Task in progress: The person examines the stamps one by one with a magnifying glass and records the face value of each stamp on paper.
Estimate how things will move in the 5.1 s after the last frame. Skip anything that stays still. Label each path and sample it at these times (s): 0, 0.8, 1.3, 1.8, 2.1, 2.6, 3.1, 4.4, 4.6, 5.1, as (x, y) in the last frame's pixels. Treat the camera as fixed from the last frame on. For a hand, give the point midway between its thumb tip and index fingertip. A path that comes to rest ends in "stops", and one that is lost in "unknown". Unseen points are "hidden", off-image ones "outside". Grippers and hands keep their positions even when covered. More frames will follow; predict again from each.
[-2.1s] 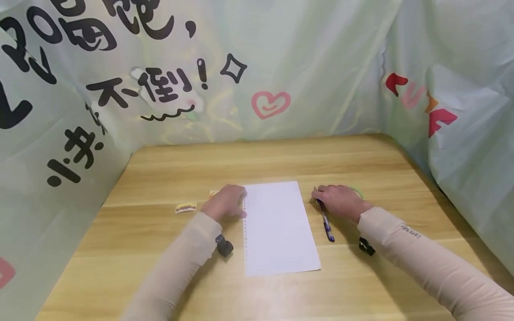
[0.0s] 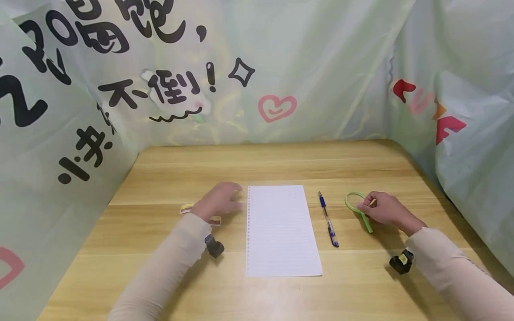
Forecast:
green magnifying glass: (361, 210) (363, 211) (362, 211) (359, 204) (352, 196) (337, 198) (332, 188) (270, 189) (260, 189) (243, 193)
left hand: (245, 198) (222, 198) (219, 201) stops
right hand: (367, 209) (366, 216) (369, 217) (366, 204) (359, 199) (343, 194) (337, 189) (274, 195) (267, 193) (250, 198)

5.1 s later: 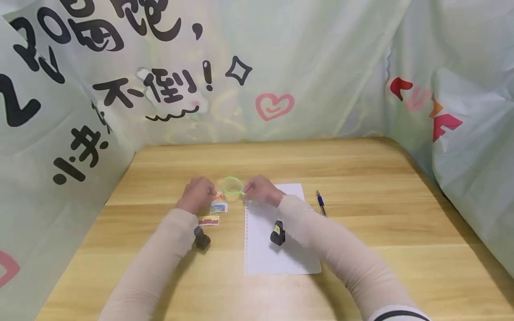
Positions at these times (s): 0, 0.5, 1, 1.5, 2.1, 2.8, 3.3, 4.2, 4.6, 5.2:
green magnifying glass: (241, 193) (234, 196) (233, 197) (238, 193) (267, 187) (312, 183) (339, 191) (354, 205) stops
left hand: (215, 200) (218, 201) (217, 201) (218, 198) (217, 199) (218, 198) (237, 197) (252, 210) stops
right hand: (248, 197) (240, 200) (240, 201) (246, 197) (274, 190) (319, 187) (346, 196) (362, 211) (361, 214) (362, 206)

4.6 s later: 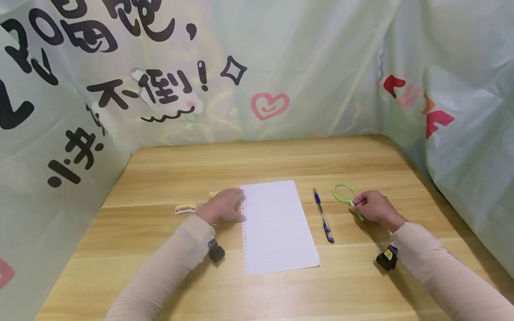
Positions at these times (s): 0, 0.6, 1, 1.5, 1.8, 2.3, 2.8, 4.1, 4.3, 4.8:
blue ballpoint pen: (324, 216) (324, 216) (324, 216) (324, 216) (324, 216) (320, 219) (318, 218) (315, 217) (317, 216) (313, 198)
right hand: (358, 211) (359, 202) (341, 193) (327, 199) (323, 205) (323, 207) (323, 207) (324, 210) (325, 209) (324, 202)

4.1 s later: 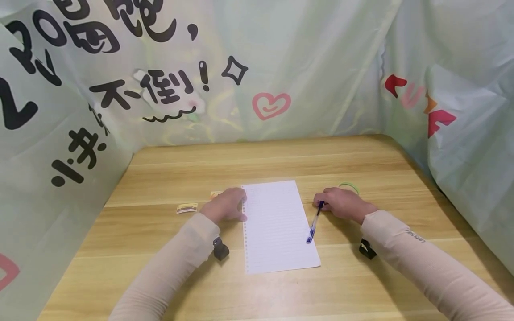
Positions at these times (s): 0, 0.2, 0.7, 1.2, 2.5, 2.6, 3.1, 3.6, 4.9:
blue ballpoint pen: (316, 217) (318, 216) (314, 197) (319, 176) (327, 185) (324, 186) (306, 188) (293, 187) (288, 188)
right hand: (325, 210) (326, 209) (325, 201) (324, 191) (309, 189) (305, 190) (289, 192) (279, 195) (277, 199)

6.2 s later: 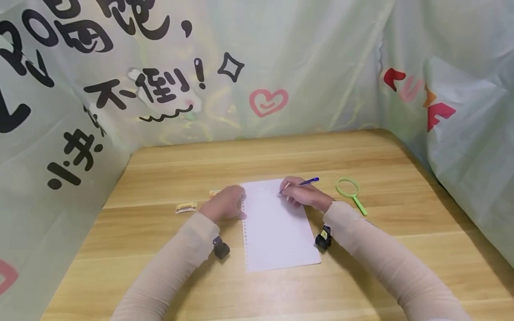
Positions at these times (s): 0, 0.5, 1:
blue ballpoint pen: (299, 185) (316, 193) (325, 202)
right hand: (286, 193) (306, 191) (326, 194)

